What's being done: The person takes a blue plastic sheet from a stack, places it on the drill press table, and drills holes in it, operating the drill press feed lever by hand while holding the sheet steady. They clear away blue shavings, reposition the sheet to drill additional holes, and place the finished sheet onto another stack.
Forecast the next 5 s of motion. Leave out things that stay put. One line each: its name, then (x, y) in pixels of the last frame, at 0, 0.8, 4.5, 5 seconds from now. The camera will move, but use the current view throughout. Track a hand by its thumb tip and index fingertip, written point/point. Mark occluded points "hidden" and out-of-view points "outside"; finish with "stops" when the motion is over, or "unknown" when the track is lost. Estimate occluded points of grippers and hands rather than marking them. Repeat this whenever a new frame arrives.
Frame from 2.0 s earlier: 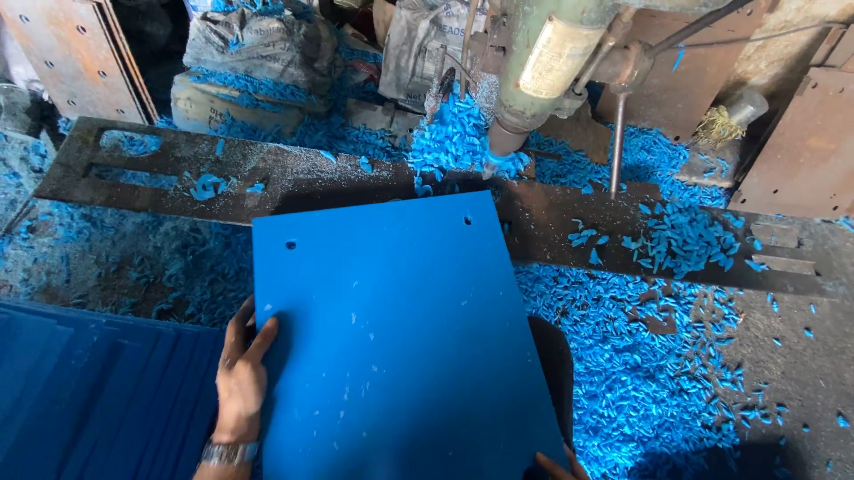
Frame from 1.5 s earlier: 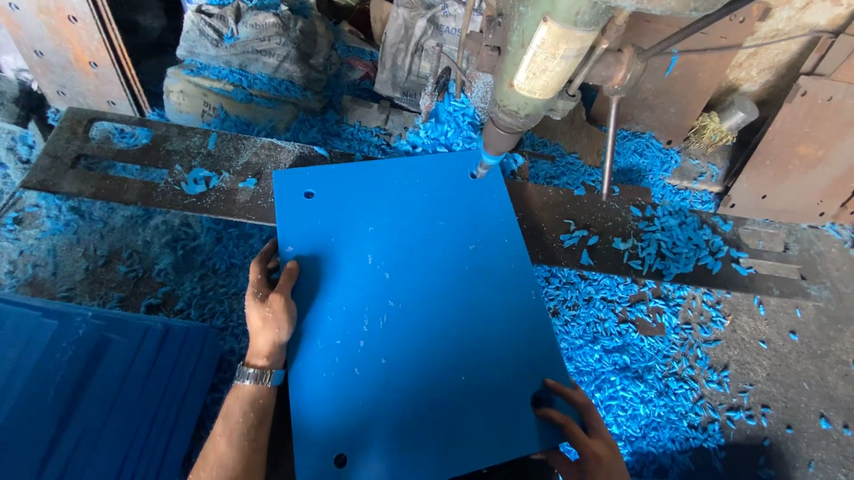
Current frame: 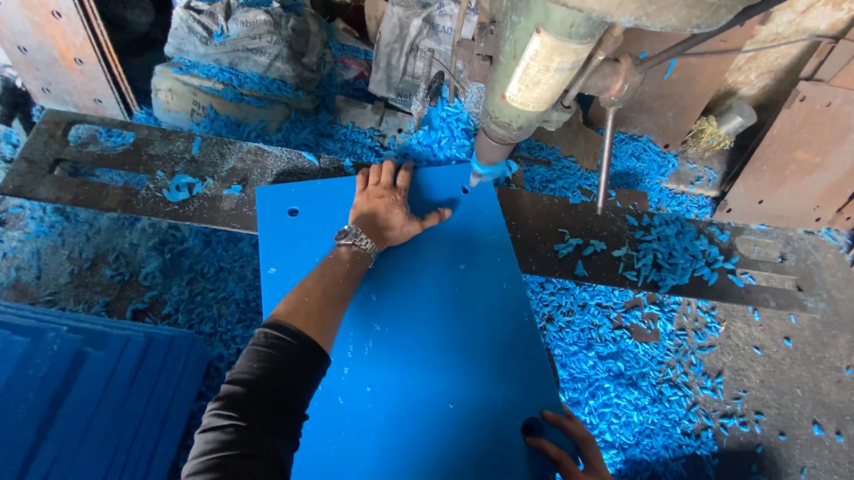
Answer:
right hand: (539, 453)/(534, 434) outside/(780, 12) outside outside

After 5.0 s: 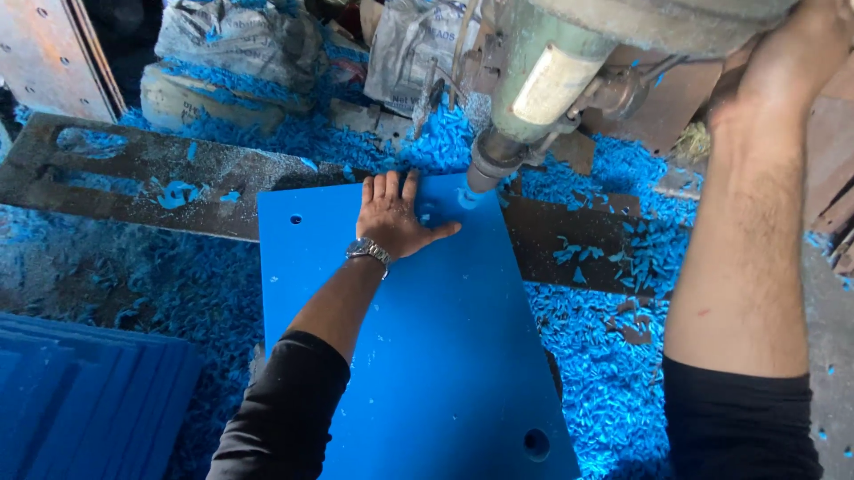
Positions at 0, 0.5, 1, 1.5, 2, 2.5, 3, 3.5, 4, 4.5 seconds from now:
right hand: outside/(783, 1) outside/(780, 9) outside/(778, 2) outside (851, 6)/(794, 30) (852, 13)/(790, 30) (843, 20)/(786, 35) (838, 36)/(791, 30) (836, 37)/(789, 34) (828, 57)/(782, 55)

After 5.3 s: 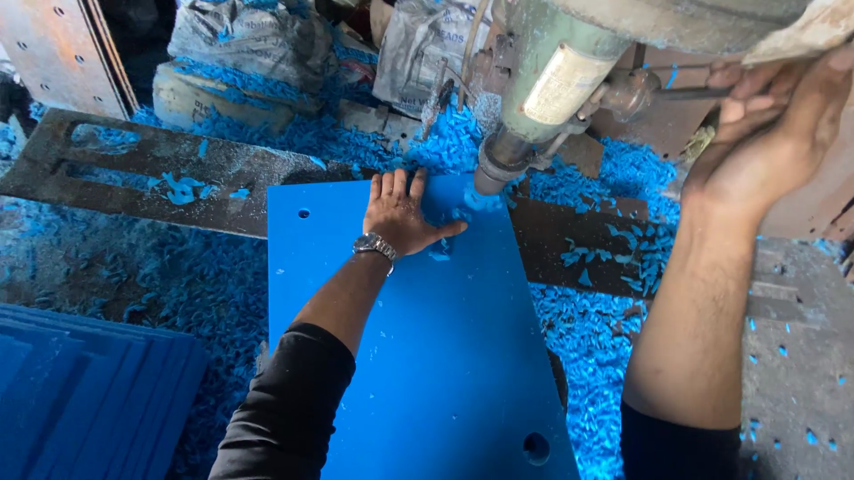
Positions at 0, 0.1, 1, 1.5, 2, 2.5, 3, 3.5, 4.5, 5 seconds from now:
spoked metal drill press feed lever: (635, 95) (634, 86) (627, 88) (630, 86) (632, 84) (633, 86) (636, 80) (638, 82) (624, 76) (623, 93)
right hand: (837, 69)/(817, 29) (837, 81)/(794, 72) (821, 103)/(766, 117) (808, 120)/(754, 131) (802, 134)/(751, 128) (787, 150)/(736, 160) (782, 155)/(729, 166) (770, 166)/(722, 165) (772, 167)/(715, 167) outside

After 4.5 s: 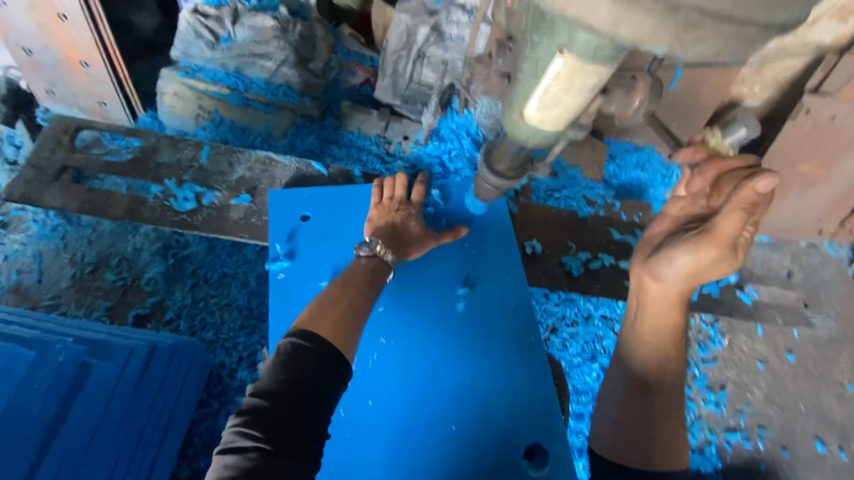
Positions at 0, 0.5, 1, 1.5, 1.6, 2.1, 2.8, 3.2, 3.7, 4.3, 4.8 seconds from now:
blue plastic sheet with corner holes: (407, 340) (411, 345) (413, 350) (410, 381) (416, 392) (422, 406) stops
left hand: (468, 236)/(426, 177) (467, 238)/(428, 180) (467, 242)/(427, 182) (472, 276)/(430, 213) (477, 290)/(437, 224) (482, 304)/(445, 236) (480, 303)/(447, 237) (480, 305)/(448, 238) (481, 308)/(450, 238) (482, 306)/(458, 242) (478, 302)/(462, 250)
right hand: (787, 187)/(729, 185) (835, 5)/outside (632, 82)/(614, 97) (564, 275)/(554, 282) (523, 284)/(529, 267) (573, 257)/(566, 254) (479, 272)/(503, 268) (494, 282)/(502, 281) (503, 224)/(502, 229) (554, 307)/(572, 296) (567, 273)/(554, 282)

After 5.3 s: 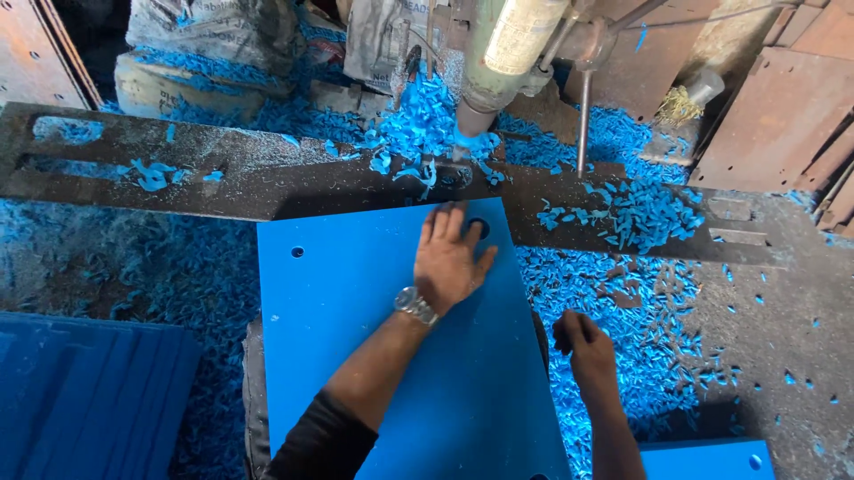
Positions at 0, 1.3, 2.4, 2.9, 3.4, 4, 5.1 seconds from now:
blue plastic sheet with corner holes: (406, 361) (403, 362) (407, 356) (364, 350) (306, 340) (299, 373) (374, 304)
left hand: (494, 249)/(476, 229) (454, 228)/(453, 222) (362, 173)/(342, 155) (283, 411)/(249, 380) (223, 297)/(172, 268) (162, 423)/(88, 404) (240, 271)/(190, 240)
right hand: (570, 315)/(553, 330) (529, 366)/(541, 376) (534, 395)/(547, 384) unknown

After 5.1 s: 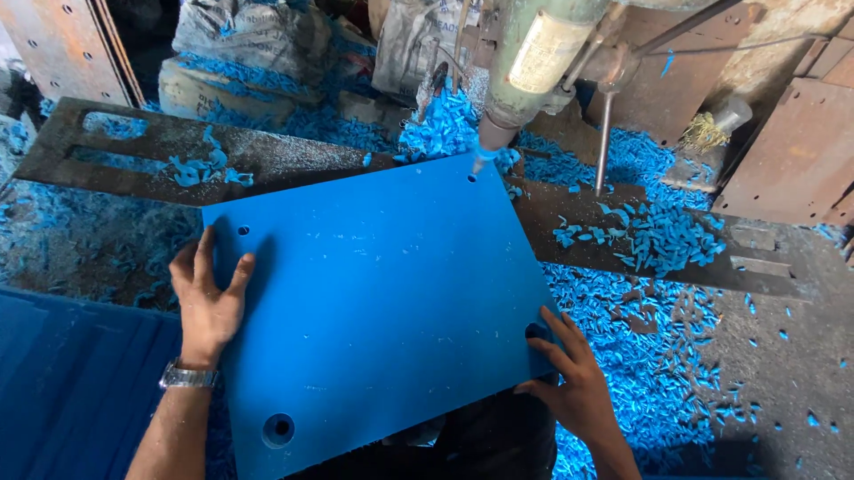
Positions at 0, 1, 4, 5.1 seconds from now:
left hand: (254, 263)/(210, 230) (454, 213)/(422, 160) stops
right hand: (515, 390)/(525, 347) (799, 26)/(768, 31) unknown

